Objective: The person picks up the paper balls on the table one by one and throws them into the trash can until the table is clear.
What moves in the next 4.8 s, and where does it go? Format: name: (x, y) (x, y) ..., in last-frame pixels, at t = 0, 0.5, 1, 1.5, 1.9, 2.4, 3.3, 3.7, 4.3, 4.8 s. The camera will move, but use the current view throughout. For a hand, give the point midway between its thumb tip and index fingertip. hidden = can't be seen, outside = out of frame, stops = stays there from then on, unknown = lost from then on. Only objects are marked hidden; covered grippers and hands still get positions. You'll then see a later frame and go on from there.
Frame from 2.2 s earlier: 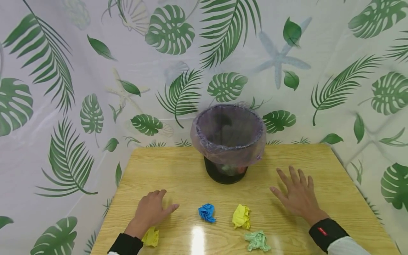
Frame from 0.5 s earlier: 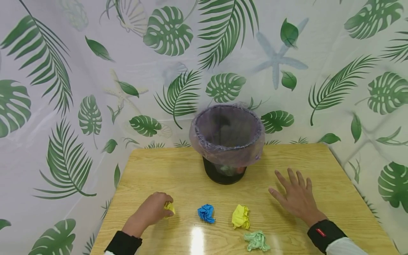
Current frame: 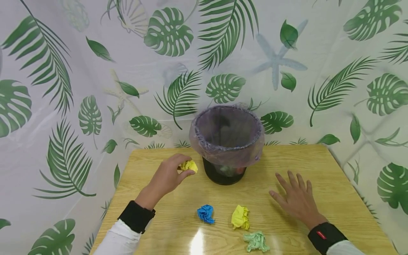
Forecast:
yellow paper ball: (189, 166) (204, 139) (217, 127) hidden hidden hidden hidden hidden hidden hidden
left hand: (200, 164) (213, 139) (226, 127) (234, 130) (231, 133) (209, 141) (195, 172) (204, 184) (220, 207) (217, 208)

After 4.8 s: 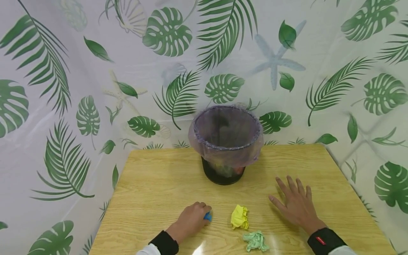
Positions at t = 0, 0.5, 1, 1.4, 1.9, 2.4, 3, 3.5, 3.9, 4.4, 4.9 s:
blue paper ball: (208, 216) (210, 193) (214, 157) (220, 135) (226, 131) (225, 146) hidden hidden hidden hidden hidden
left hand: (216, 208) (219, 187) (224, 154) (229, 134) (234, 130) (237, 131) (227, 134) (207, 148) (198, 165) (189, 179) unknown

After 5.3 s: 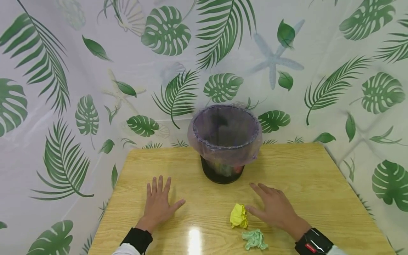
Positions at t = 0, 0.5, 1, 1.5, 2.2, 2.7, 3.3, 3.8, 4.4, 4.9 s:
yellow paper ball: (239, 216) (239, 216) (237, 217) (236, 219) (240, 206) (246, 177) (246, 142) (239, 129) (236, 138) hidden
right hand: (250, 189) (236, 200) (234, 209) (238, 214) (245, 201) (246, 175) (245, 142) (241, 130) (235, 128) (237, 129)

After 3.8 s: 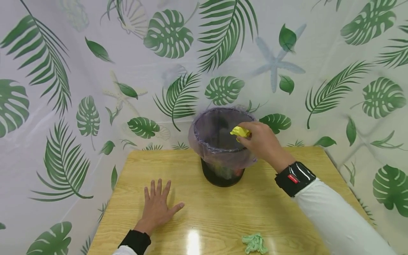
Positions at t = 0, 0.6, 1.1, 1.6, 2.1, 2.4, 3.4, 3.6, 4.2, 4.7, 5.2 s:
yellow paper ball: (240, 132) (236, 140) hidden hidden hidden hidden hidden hidden hidden hidden hidden
light green paper ball: (254, 244) (254, 244) (254, 244) (254, 244) (254, 244) (254, 244) (254, 244) (251, 243) (250, 243) (250, 240) (251, 216)
right hand: (242, 132) (236, 130) (238, 132) (245, 139) (254, 155) (253, 173) (246, 226) (246, 230) (250, 233) (253, 232) (251, 212)

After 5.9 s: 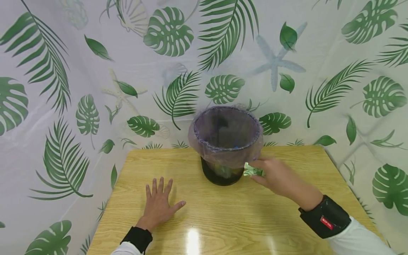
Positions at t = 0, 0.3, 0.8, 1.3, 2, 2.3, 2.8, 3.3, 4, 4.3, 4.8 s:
light green paper ball: (252, 170) (251, 152) (243, 132) (233, 130) hidden hidden hidden hidden hidden hidden hidden
right hand: (251, 168) (250, 152) (244, 133) (236, 130) (229, 131) (230, 131) (235, 140) (242, 160) (226, 204) (216, 224) (211, 241)

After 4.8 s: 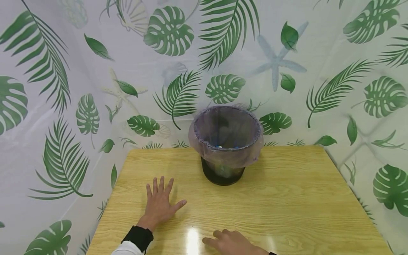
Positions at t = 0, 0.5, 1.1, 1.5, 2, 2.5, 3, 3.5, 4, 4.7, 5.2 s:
orange paper ball: hidden hidden (204, 254) (208, 249) (212, 242) (221, 211) (227, 182) (236, 152) (234, 133) hidden hidden
right hand: (211, 241) (208, 248) (207, 254) (209, 252) (215, 230) (222, 204) (228, 177) (236, 149) (235, 132) (232, 132) (251, 133)

